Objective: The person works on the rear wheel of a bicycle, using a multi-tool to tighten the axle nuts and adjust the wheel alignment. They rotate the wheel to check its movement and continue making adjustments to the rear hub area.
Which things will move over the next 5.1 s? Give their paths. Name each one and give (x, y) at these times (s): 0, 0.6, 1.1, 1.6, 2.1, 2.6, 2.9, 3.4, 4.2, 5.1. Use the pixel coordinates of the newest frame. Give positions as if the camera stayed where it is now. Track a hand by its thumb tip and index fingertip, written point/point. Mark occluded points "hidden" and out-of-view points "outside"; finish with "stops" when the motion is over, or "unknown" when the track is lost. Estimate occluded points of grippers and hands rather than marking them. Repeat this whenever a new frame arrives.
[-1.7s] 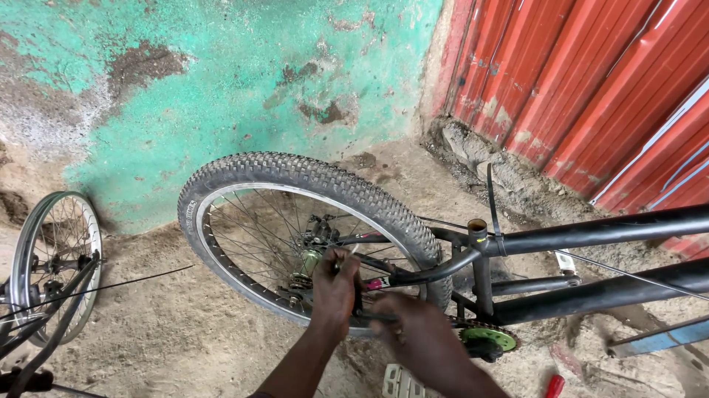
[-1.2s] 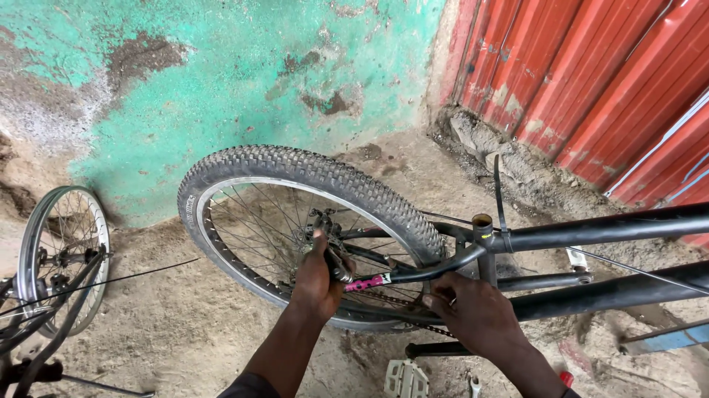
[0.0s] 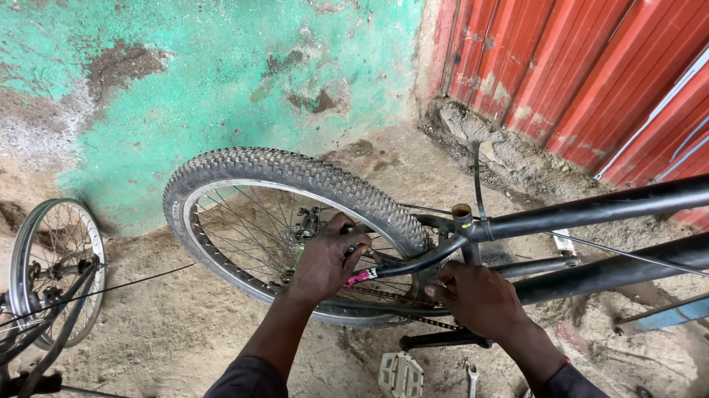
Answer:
folding multi-tool: (351, 239) (351, 240) (348, 249) (413, 242) (483, 237) (484, 236) (479, 240) (469, 238) stops
left hand: (367, 247)/(367, 250) (361, 246)/(347, 236) (352, 224)/(356, 235) (356, 221)/(379, 222) (367, 259)/(369, 257) (382, 254)/(357, 266) (371, 255)/(362, 263) (364, 251)/(366, 254) (372, 248)/(366, 255) (371, 246)/(371, 253)
right hand: (436, 293)/(444, 285) (432, 248)/(427, 255) (417, 251)/(433, 278) (383, 249)/(389, 244) (452, 232)/(451, 221) (455, 233)/(453, 222) (447, 236)/(448, 226) (440, 236)/(441, 227) (437, 236)/(438, 234) (437, 235)/(439, 238)

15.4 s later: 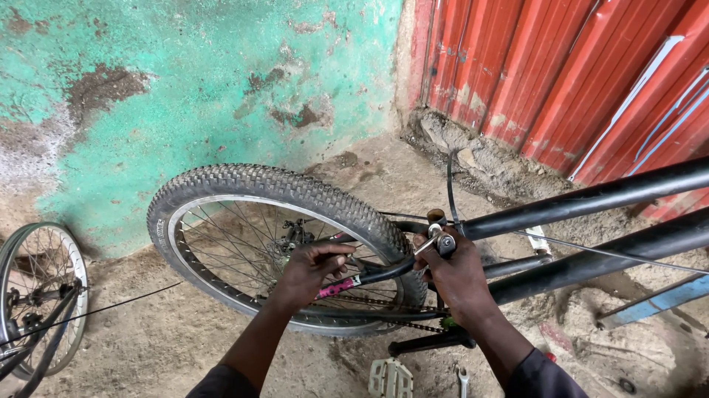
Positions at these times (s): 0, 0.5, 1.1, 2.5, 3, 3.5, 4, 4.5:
left hand: (345, 262)/(353, 251) (353, 256)/(357, 250) (353, 249)/(352, 253) (354, 269)/(356, 258) (354, 253)/(344, 261) (346, 261)/(349, 249) (356, 244)/(342, 255) (354, 241)/(343, 256)

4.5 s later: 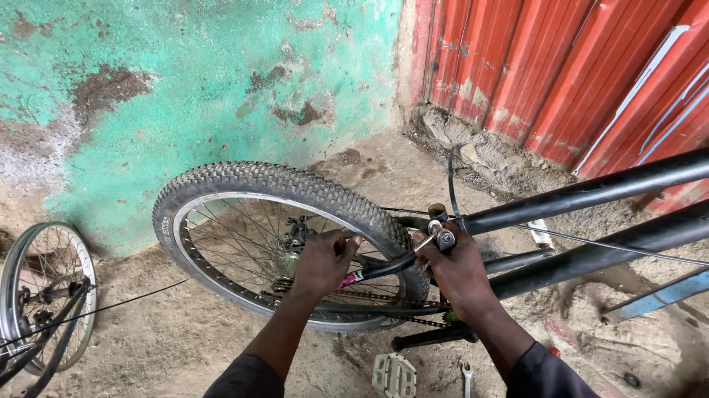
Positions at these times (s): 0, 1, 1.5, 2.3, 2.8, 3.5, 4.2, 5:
folding multi-tool: (442, 235) (444, 233) (446, 233) (441, 237) (442, 237) (441, 239) (413, 251) (453, 216)
left hand: (356, 237)/(346, 252) (360, 256)/(359, 256) (359, 246)/(347, 261) (355, 245)/(346, 252) (351, 256)/(353, 247) (359, 268)/(357, 257) (393, 266)/(390, 272) (311, 219)/(309, 220)
right hand: (419, 233)/(418, 235) (417, 237)/(418, 234) (419, 236)/(420, 234) (414, 240)/(416, 237) (420, 235)/(415, 239) (415, 240)/(415, 241) (403, 263)/(409, 237) (445, 218)/(459, 235)

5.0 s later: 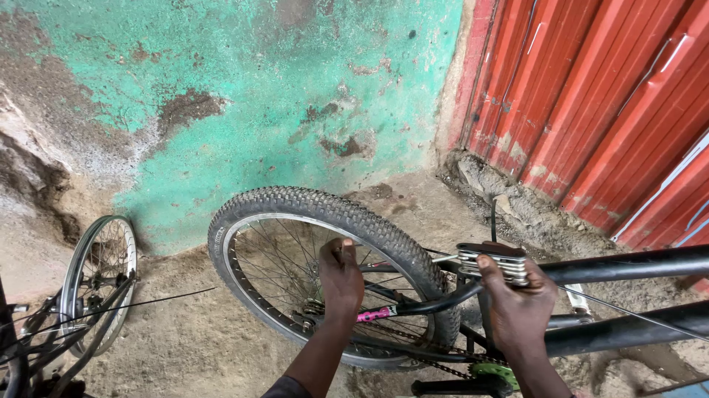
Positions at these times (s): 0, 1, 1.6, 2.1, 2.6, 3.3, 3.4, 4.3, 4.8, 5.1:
black bicycle: (476, 285) (485, 303) (483, 334) (478, 345) (474, 349) (466, 361) (466, 362) (483, 335) (481, 346) (471, 339)
folding multi-tool: (491, 262) (515, 257) (493, 278) (489, 289) (490, 295) (480, 305) (481, 306) (490, 271) (485, 279) (482, 280)
left hand: (349, 243)/(345, 244) (366, 246)/(352, 259) (356, 304)/(342, 304) (401, 342)/(387, 361) (395, 356)/(390, 363) (392, 372)/(386, 375) (391, 376)/(387, 375) (395, 329)/(387, 329) (368, 266)/(356, 261) (369, 257)/(342, 263)
right hand: (482, 263)/(495, 282) (496, 255)/(510, 248) (471, 274)/(491, 278) (470, 284)/(489, 287) (472, 294)/(488, 280) (459, 312)/(480, 285) (460, 311)/(480, 283) (479, 279)/(491, 259) (477, 278)/(490, 259) (469, 281)/(484, 261)

